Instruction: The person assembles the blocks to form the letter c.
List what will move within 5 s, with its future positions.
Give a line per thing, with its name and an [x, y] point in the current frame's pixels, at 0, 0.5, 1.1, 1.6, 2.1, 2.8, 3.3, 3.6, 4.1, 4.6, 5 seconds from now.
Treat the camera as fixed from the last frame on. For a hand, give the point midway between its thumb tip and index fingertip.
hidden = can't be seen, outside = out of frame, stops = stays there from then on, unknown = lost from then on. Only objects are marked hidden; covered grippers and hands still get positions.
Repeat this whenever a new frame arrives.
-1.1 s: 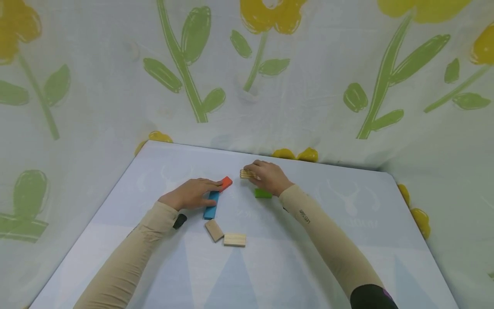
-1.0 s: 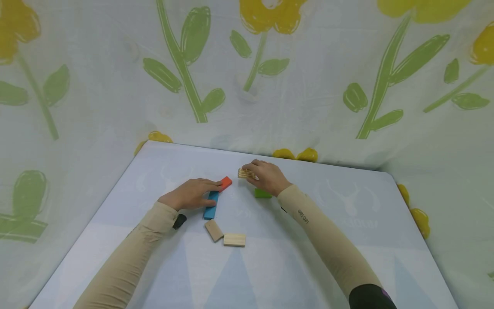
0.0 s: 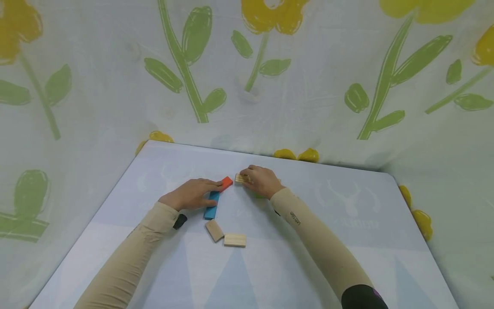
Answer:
green rectangular block: [261, 196] [261, 196] [261, 196] [261, 196] [261, 196] [261, 196] [261, 196] [261, 196] [264, 193] [263, 190] [271, 182]
right hand: [240, 181] [238, 182] [238, 182] [237, 181] [238, 180] [251, 172] [255, 184] [258, 190] [259, 195] [259, 190] [267, 184]

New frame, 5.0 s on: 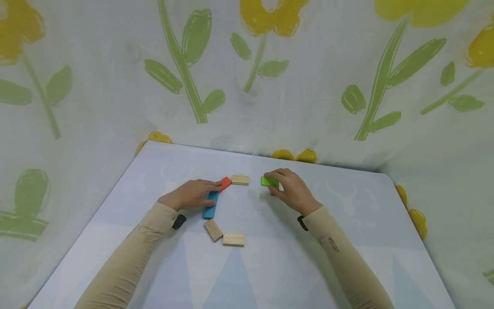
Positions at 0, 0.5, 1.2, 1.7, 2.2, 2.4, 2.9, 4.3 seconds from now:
green rectangular block: [269, 181] [283, 180] [269, 209] [258, 228] [258, 229] [257, 229] [254, 231] [253, 233]
right hand: [265, 184] [279, 184] [267, 212] [255, 229] [256, 231] [255, 231] [252, 233] [250, 236]

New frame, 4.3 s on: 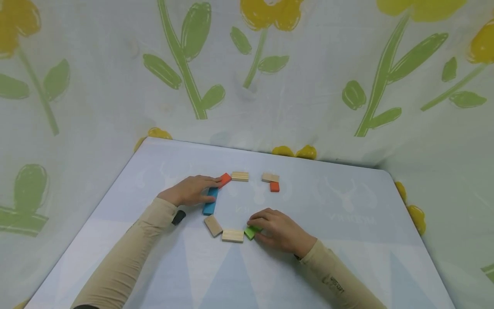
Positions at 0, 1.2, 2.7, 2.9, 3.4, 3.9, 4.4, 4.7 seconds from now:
small red square block: [275, 186] [275, 186] [274, 188] [274, 190] [274, 195] [272, 199] [269, 207] [264, 210]
right hand: [250, 232] [272, 200] [271, 190] [271, 193] [270, 198] [269, 202] [266, 209] [262, 212]

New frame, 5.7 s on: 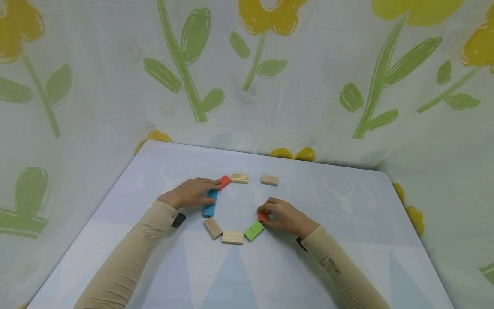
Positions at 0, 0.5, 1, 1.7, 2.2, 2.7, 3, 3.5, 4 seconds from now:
right hand: [259, 219] [266, 217] [275, 200] [274, 180] [267, 177] [264, 178] [264, 179] [265, 178] [261, 179]

